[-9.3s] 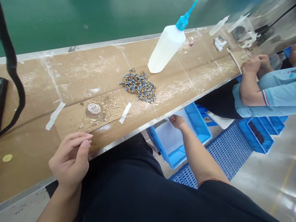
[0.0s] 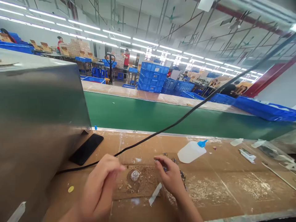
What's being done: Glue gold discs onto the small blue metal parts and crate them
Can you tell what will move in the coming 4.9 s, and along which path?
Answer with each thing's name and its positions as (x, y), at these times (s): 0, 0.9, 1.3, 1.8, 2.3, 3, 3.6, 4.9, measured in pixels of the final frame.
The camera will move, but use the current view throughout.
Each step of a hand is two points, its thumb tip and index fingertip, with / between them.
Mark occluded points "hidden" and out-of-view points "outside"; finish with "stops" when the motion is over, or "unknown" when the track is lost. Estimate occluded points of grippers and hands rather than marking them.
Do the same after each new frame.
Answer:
small blue metal part: hidden (141, 172) (140, 173) (140, 173) (140, 173) (139, 163) (142, 161) (138, 161)
right hand: (156, 160)/(153, 159) (145, 172)/(141, 176) (144, 174)/(141, 178) (143, 173)/(141, 178) (143, 173)/(141, 177) (143, 167)/(139, 165) (145, 163)/(143, 162) (141, 164)/(137, 161)

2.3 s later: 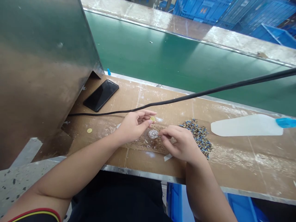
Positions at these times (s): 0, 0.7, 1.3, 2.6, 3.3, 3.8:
gold disc: (153, 118) (154, 120) (158, 119) (159, 120) (160, 119) (161, 122)
small blue metal part: (159, 134) (162, 125) (167, 124) (160, 122) (161, 121) (162, 125)
left hand: (152, 122)/(156, 115) (155, 122)/(157, 120) (160, 122)/(159, 119) (161, 122)/(160, 122) (161, 123)/(162, 121) (158, 125)/(159, 127)
right hand: (163, 135)/(160, 138) (166, 130)/(162, 128) (171, 127)/(167, 124) (163, 126)/(159, 122) (168, 125)/(160, 123) (164, 127)/(165, 124)

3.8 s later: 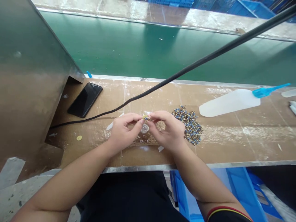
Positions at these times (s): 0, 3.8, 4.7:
left hand: (143, 120)/(145, 122) (85, 198)/(82, 210) (139, 124)/(146, 119)
right hand: (149, 121)/(148, 118) (155, 117)/(154, 118) (153, 128)/(151, 130)

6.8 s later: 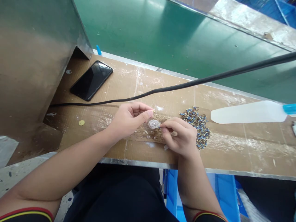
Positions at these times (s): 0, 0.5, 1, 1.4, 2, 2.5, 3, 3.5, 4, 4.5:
gold disc: (153, 112) (153, 112) (156, 112) (158, 114) (157, 114) (157, 114) (156, 117) (208, 127) hidden hidden
small blue metal part: (160, 126) (162, 126) (159, 117) (160, 118) (158, 117) (159, 117) (155, 121) (208, 131) hidden hidden
left hand: (156, 113)/(154, 114) (155, 114)/(153, 112) (159, 115)/(155, 114) (158, 117)/(159, 117) (157, 120)/(159, 117) (155, 118)/(156, 116) (153, 118)/(154, 121) (156, 124)/(162, 116) unknown
right hand: (164, 127)/(160, 130) (168, 127)/(163, 129) (164, 124)/(160, 120) (164, 122)/(161, 121) (161, 122)/(159, 118) (163, 121)/(163, 116) (159, 124)/(156, 125) (206, 136)/(208, 135) (211, 168)/(208, 169) (193, 162)/(196, 163)

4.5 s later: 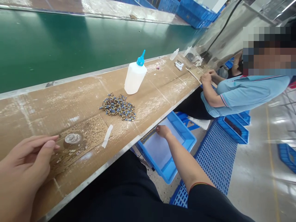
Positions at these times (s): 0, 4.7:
right hand: (154, 131)/(157, 130) (74, 140)/(72, 144)

